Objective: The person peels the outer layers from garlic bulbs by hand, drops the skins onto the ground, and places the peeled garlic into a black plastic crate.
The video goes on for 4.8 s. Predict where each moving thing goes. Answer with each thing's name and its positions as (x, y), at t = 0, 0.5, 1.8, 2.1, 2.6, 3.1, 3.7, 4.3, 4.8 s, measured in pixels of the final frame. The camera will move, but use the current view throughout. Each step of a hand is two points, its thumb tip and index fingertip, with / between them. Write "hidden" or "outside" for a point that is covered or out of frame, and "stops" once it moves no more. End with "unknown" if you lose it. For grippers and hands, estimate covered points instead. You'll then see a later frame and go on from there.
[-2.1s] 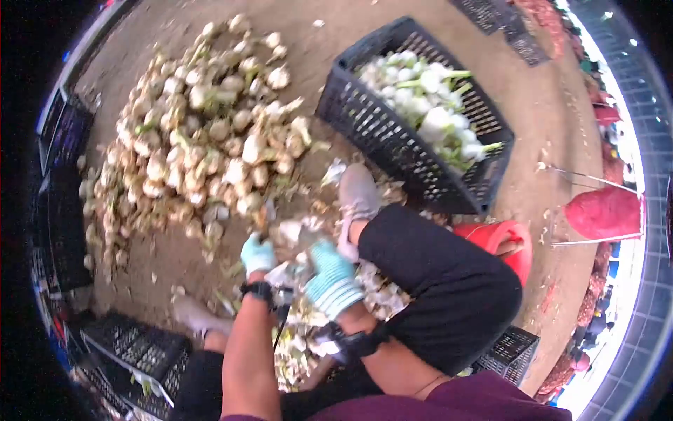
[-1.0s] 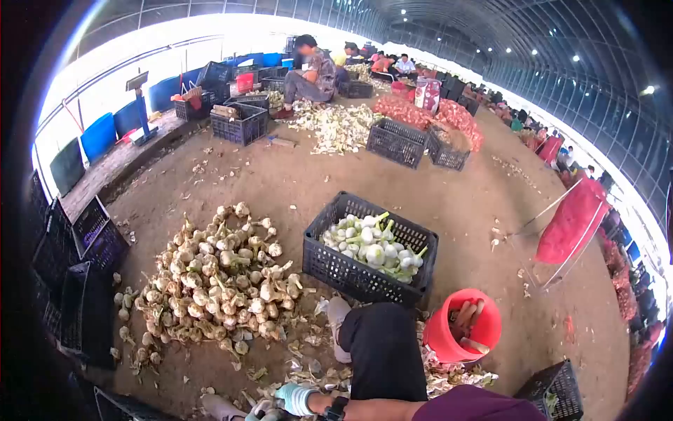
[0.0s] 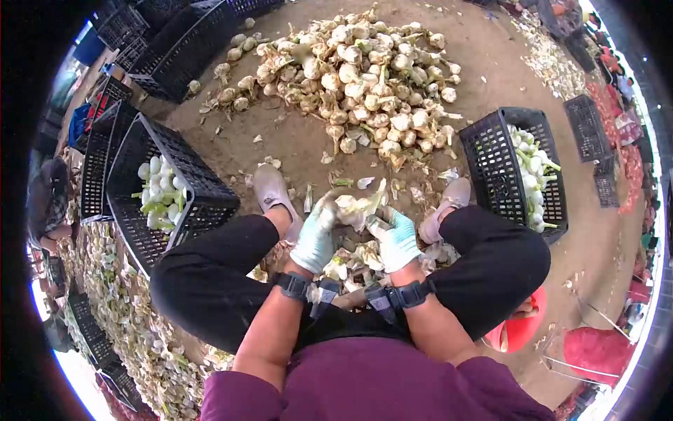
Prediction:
garlic bulb with green stem: (350, 209) (341, 217) (355, 225) (353, 229) (350, 224) (347, 222) (350, 230) (347, 228) (351, 235)
left hand: (335, 203)/(347, 197) (347, 232)/(343, 202) (348, 232)/(354, 207) (349, 231)/(352, 209) (359, 230)/(356, 204) (339, 213)/(348, 211) (344, 216)/(351, 218) (339, 214)/(351, 203) (347, 220)/(359, 204)
right hand: (369, 221)/(367, 211) (364, 224)/(364, 205) (386, 214)/(384, 210) (368, 234)/(367, 216) (368, 234)/(373, 223) (359, 228)/(361, 210) (374, 222)/(371, 214) (380, 222)/(381, 209) (369, 232)/(364, 220)

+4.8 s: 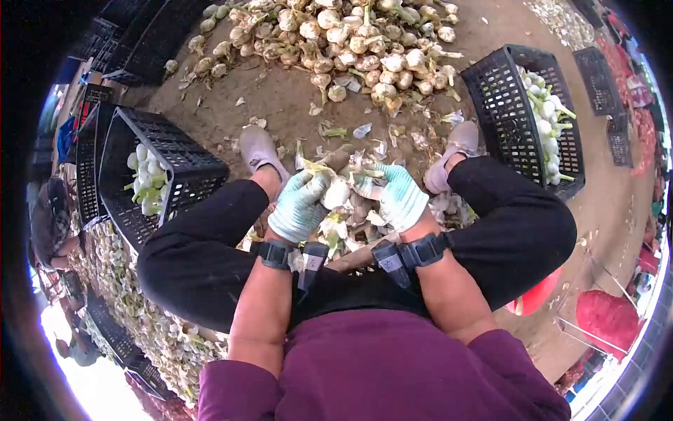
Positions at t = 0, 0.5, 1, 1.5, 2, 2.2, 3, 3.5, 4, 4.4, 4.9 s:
garlic bulb with green stem: (334, 192) (333, 183) (381, 155) (550, 105) hidden hidden hidden hidden hidden hidden hidden
garlic bulb with short green stem: (336, 94) (336, 94) (336, 94) (336, 94) (366, 109) (366, 134) (321, 168) (325, 180) (335, 169) (331, 162) (334, 180)
left hand: (326, 175)/(342, 155) (316, 169)/(332, 160) (297, 122)/(299, 125) (340, 138)/(338, 137) (361, 103)/(360, 100) (384, 129)/(382, 118) (329, 183)/(324, 156) (302, 163)/(330, 153) (343, 178)/(324, 148) (321, 159)/(325, 143) (336, 192)/(334, 157)
right hand: (355, 186)/(350, 173) (347, 184)/(348, 156) (374, 168)/(382, 139) (534, 123)/(517, 104) (390, 131)/(395, 117) (370, 147)/(381, 125) (353, 171)/(349, 164) (365, 168)/(357, 157) (351, 169)/(351, 161) (357, 174)/(358, 164) (353, 176)/(349, 155)

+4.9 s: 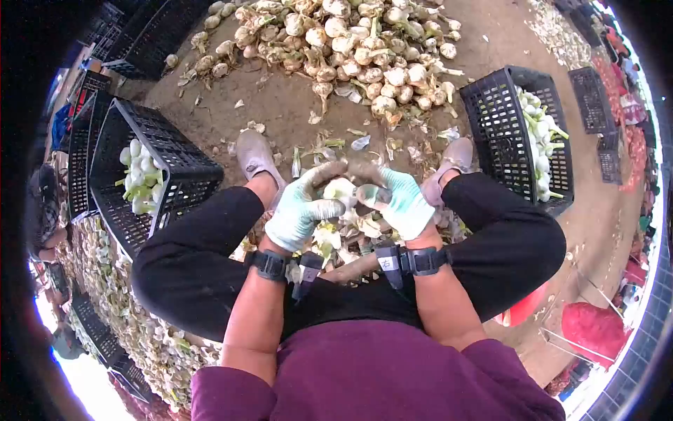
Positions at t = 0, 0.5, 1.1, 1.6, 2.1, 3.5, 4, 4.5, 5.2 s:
garlic bulb with short green stem: (339, 193) (336, 185) (333, 183) (340, 188) (322, 192) (313, 172) (528, 78) hidden hidden
small garlic bulb with stem: (322, 88) (322, 88) (322, 88) (322, 88) (322, 88) (322, 88) (321, 89) (367, 159) (345, 193)
left hand: (343, 205)/(339, 170) (325, 176)/(337, 166) (327, 176)/(332, 164) (341, 184)/(342, 168) (293, 164)/(323, 164) (290, 139)/(328, 138) (336, 95)/(309, 77) (367, 132)/(364, 142) (360, 206)/(353, 168)
right hand: (360, 191)/(356, 169) (352, 190)/(351, 166) (377, 181)/(375, 159) (349, 194)/(349, 189) (348, 195)/(349, 186) (361, 179)/(365, 152) (476, 118)/(468, 111) (387, 140)/(392, 132) (367, 187)/(355, 177)

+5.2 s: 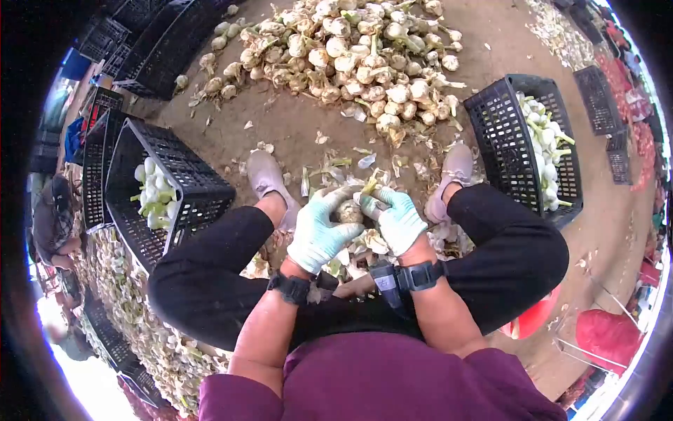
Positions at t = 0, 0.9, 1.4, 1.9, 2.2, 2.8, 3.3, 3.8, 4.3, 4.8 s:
small garlic bulb with stem: (348, 213) (340, 203) (336, 203) (337, 219) (339, 212) (344, 213) (338, 196) (358, 180) (407, 162) hidden
left hand: (360, 227)/(353, 190) (343, 207)/(342, 188) (336, 209)/(334, 181) (346, 236)/(342, 197) (342, 226)/(336, 195) (333, 211)/(342, 195) (324, 187)/(334, 190) (327, 165)/(346, 170) (396, 138)/(401, 135) (394, 132)/(395, 112)
right hand: (367, 208)/(355, 198) (370, 209)/(367, 201) (381, 203)/(379, 198) (352, 226)/(348, 200) (366, 217)/(360, 202) (391, 194)/(392, 183) (369, 200)/(366, 190) (368, 200)/(366, 184) (402, 172)/(408, 150) (453, 164)/(451, 158)

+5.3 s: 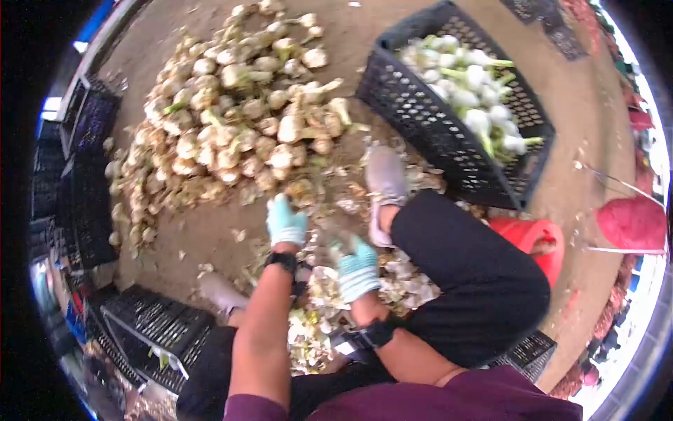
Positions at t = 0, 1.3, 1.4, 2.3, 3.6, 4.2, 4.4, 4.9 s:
garlic bulb with orange-tipped stem: (299, 205) (270, 344) (270, 346) (253, 345) (263, 344) (262, 338) (264, 338) (275, 348)
left hand: (300, 211)/(289, 196) (280, 375)/(259, 336) (272, 381)/(255, 339) (233, 371)/(239, 345) (258, 377)/(247, 340) (263, 371)/(244, 342) (266, 371)/(245, 341) (255, 381)/(255, 342)
right hand: (333, 243)/(331, 230) (276, 349)/(274, 339) (274, 349)/(271, 340) (267, 358)/(260, 347) (278, 361)/(262, 342) (282, 352)/(276, 342) stops

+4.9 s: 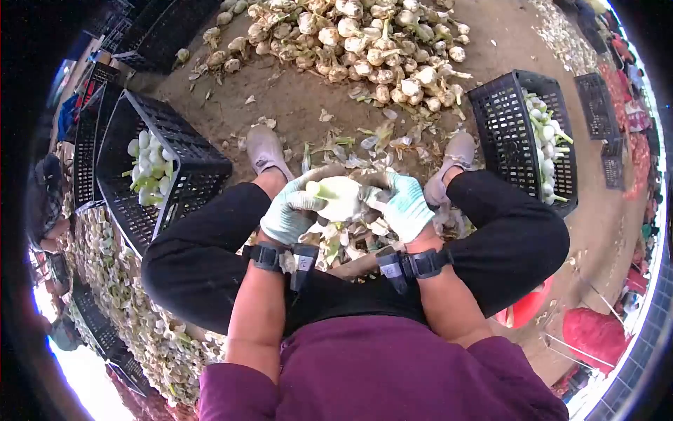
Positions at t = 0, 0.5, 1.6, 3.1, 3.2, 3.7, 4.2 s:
garlic bulb with orange-tipped stem: (338, 198) (310, 188) hidden hidden hidden hidden hidden
large garlic bulb: (426, 76) (426, 76) (433, 68) (323, 169) (325, 172) (331, 182) (347, 217)
left hand: (320, 200)/(338, 171) (280, 166)/(307, 160) (427, 85)/(439, 75) (302, 164)/(317, 149) (295, 159)/(324, 155) (313, 173)/(324, 158) (326, 239)/(346, 185)
right hand: (366, 193)/(364, 184) (388, 174)/(389, 164) (395, 158)/(394, 153) (361, 175)/(359, 169) (359, 178)/(354, 168) (365, 200)/(356, 182) (394, 174)/(394, 169)

